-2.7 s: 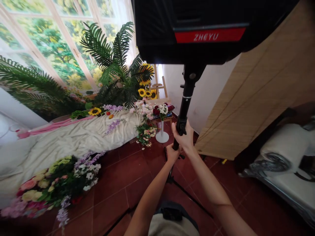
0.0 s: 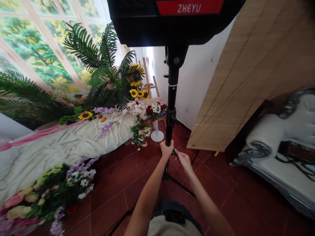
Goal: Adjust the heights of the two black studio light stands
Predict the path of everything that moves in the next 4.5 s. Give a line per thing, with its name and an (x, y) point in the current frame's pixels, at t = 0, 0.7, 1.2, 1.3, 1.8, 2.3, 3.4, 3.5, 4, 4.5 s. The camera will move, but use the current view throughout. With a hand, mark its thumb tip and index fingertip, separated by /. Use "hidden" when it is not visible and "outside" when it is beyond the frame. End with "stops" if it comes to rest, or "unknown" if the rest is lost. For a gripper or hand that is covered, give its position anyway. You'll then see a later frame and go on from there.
left hand: (173, 140)/(172, 145) (173, 140)/(172, 145) (173, 141)/(172, 144) (173, 141)/(172, 145) (174, 141)/(172, 144) (157, 173)/(159, 174) unknown
right hand: (176, 150)/(177, 157) (178, 153)/(178, 153) (177, 155)/(177, 151) (178, 155)/(177, 151) (177, 152)/(177, 156) (176, 154)/(178, 156) outside unknown

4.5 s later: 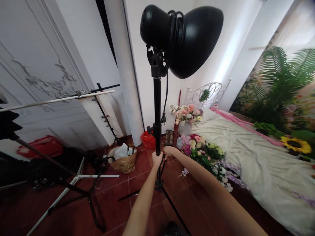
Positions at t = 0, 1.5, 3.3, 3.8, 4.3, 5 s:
black light stand with dome lamp: (157, 128) (157, 127) (158, 133) (158, 142) (158, 145) (158, 146)
left hand: (163, 152)/(162, 155) (162, 151)/(162, 154) (164, 158)/(161, 156) unknown
right hand: (166, 159)/(165, 156) (164, 159)/(164, 157) (153, 140)/(157, 135) (154, 151)/(156, 148) (161, 159)/(162, 153) (168, 155)/(166, 152)

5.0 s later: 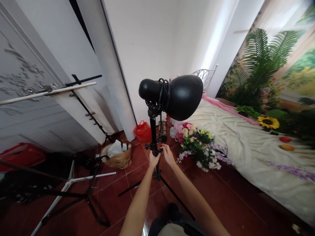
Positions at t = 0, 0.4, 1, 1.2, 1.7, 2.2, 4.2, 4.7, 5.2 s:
left hand: (160, 153)/(158, 151) (160, 153)/(158, 150) (160, 153)/(157, 150) (160, 153)/(157, 151) (160, 153)/(158, 151) (160, 153)/(158, 151) (163, 156)/(154, 152) outside unknown
right hand: (164, 148)/(162, 145) (163, 151)/(162, 146) (160, 146)/(161, 147) (161, 149)/(161, 148) (163, 152)/(160, 148) (163, 151)/(160, 149) outside unknown

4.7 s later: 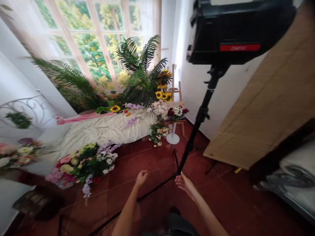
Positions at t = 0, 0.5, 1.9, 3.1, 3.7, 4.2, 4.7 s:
black light stand with ZHEYU LED head: (202, 114) (198, 114) hidden (197, 123) (196, 127) stops
left hand: (149, 172)/(148, 173) (200, 138)/(197, 137) unknown
right hand: (180, 172)/(177, 178) (203, 145)/(201, 148) (203, 136)/(206, 129) (195, 129)/(197, 126) (193, 133)/(197, 128) (200, 145)/(200, 139) (203, 148)/(204, 143)

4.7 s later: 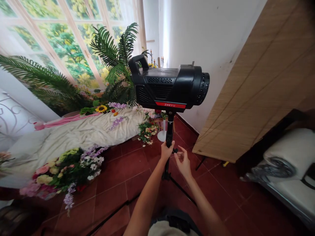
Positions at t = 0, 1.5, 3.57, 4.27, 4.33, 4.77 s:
left hand: (174, 142)/(173, 143) (175, 143)/(173, 145) outside outside outside outside
right hand: (177, 155)/(179, 148) (176, 153)/(177, 153) outside/(35, 226) outside outside outside

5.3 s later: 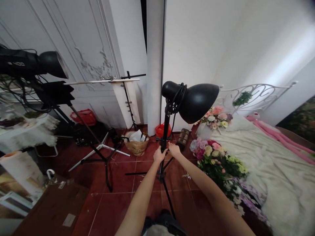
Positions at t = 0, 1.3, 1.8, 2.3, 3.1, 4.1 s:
black light stand with dome lamp: (164, 140) (165, 141) (165, 140) (167, 134) (169, 124) (169, 125)
right hand: (170, 149)/(169, 145) (170, 151)/(169, 148) (169, 161)/(171, 152) unknown

